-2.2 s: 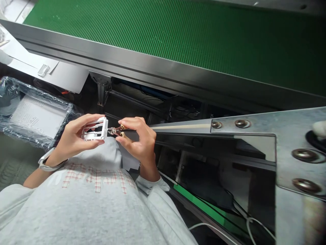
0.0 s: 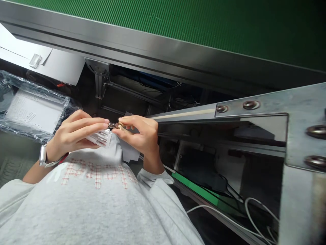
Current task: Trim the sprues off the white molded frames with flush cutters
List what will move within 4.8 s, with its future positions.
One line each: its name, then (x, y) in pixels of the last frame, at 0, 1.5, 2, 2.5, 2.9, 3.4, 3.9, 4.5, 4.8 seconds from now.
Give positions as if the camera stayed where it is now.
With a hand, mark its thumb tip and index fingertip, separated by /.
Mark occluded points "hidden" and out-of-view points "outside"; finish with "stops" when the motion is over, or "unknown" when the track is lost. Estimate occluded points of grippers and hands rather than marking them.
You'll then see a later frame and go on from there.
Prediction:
flush cutters: (117, 126) (118, 127) (117, 128) (117, 130) (117, 131) (116, 132) (116, 134) (118, 128) (119, 127)
stack of white molded frames: (98, 137) (96, 125) (95, 126) (95, 128) (95, 129) (94, 129) (94, 131) (89, 131) (100, 144)
left hand: (102, 143)/(110, 126) (107, 138)/(107, 112) (106, 138)/(106, 113) (105, 141)/(106, 113) (104, 143)/(107, 114) (103, 145)/(105, 115) (103, 145)/(108, 116) (100, 146)/(103, 117) (107, 157)/(114, 128)
right hand: (110, 127)/(118, 126) (113, 132)/(118, 124) (111, 133)/(118, 126) (113, 132)/(118, 127) (112, 135)/(118, 130) (110, 136)/(116, 131) (109, 139)/(117, 134) (112, 133)/(118, 128) (112, 130)/(119, 127)

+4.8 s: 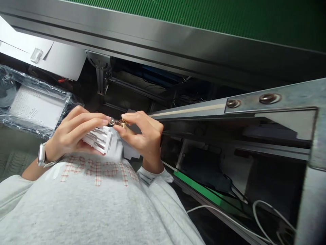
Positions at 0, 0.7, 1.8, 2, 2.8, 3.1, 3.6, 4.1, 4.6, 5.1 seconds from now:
flush cutters: (118, 122) (123, 121) (115, 123) (114, 120) (113, 120) (111, 120) (108, 121) (104, 121) stops
stack of white molded frames: (98, 139) (96, 116) (93, 111) (93, 111) (92, 110) (90, 111) (85, 111) (80, 112) stops
left hand: (105, 153)/(112, 122) (107, 127)/(101, 98) (101, 115)/(96, 93) (102, 114)/(98, 94) (100, 113)/(96, 96) (99, 114)/(93, 97) (95, 114)/(89, 97) (91, 114)/(81, 97) (92, 116)/(81, 99) (95, 121)/(76, 96)
right hand: (111, 125)/(119, 122) (117, 125)/(125, 120) (109, 124)/(112, 121) (109, 123)/(113, 121) (107, 123)/(110, 122) (105, 123)/(108, 122) (103, 123)/(105, 124) (98, 125)/(102, 121) stops

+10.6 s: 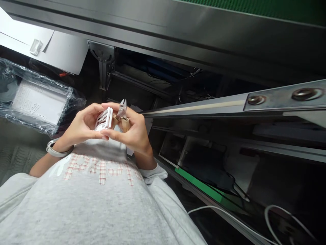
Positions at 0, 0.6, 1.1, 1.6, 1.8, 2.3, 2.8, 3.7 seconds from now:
flush cutters: (122, 114) (109, 112) (98, 99) (93, 92) (95, 93) (100, 93) (99, 104) (103, 110)
stack of white molded frames: (104, 120) (98, 122) (83, 101) (30, 45) (37, 47) (37, 54) (43, 115) (52, 111)
left hand: (111, 139)/(108, 114) (101, 132)/(103, 117) (84, 106)/(86, 99) (37, 38)/(36, 45) (38, 30)/(38, 36) (34, 48)/(32, 53) (48, 111)/(45, 112) (55, 107)/(55, 109)
right hand: (98, 134)/(99, 106) (96, 127)/(93, 111) (85, 106)/(90, 96) (82, 90)/(90, 91) (84, 92)/(92, 94) (89, 92)/(96, 94) (90, 103)/(98, 108) (96, 111)/(102, 114)

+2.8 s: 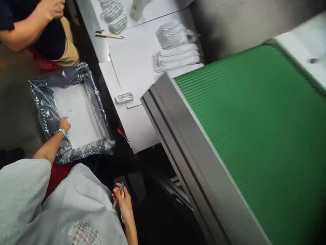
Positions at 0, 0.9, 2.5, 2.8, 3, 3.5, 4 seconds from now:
flush cutters: (121, 191) (119, 189) outside outside outside outside outside
stack of white molded frames: (67, 118) (77, 120) hidden hidden hidden hidden hidden
left hand: (74, 119)/(70, 115) (83, 120)/(81, 119) unknown
right hand: (115, 186)/(116, 184) (112, 185)/(114, 185) (127, 244)/(125, 243) (125, 243)/(123, 241) outside/(125, 243) outside outside

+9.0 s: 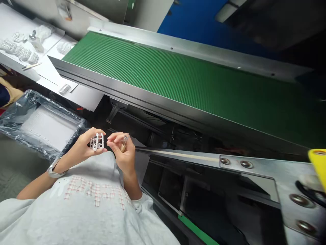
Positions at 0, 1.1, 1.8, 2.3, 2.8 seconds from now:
flush cutters: (124, 142) (108, 139) (105, 138) (112, 136) (116, 139)
stack of white molded frames: (97, 142) (83, 131) (84, 133) (88, 136) (90, 135)
left hand: (106, 149)/(104, 136) (92, 135)/(92, 123) (93, 139)/(95, 126) (93, 146)/(97, 128) (96, 145)/(98, 128)
right hand: (108, 141)/(114, 143) (92, 136)/(100, 139) (91, 134)/(97, 139) (96, 134)/(103, 135) (99, 137)/(107, 139)

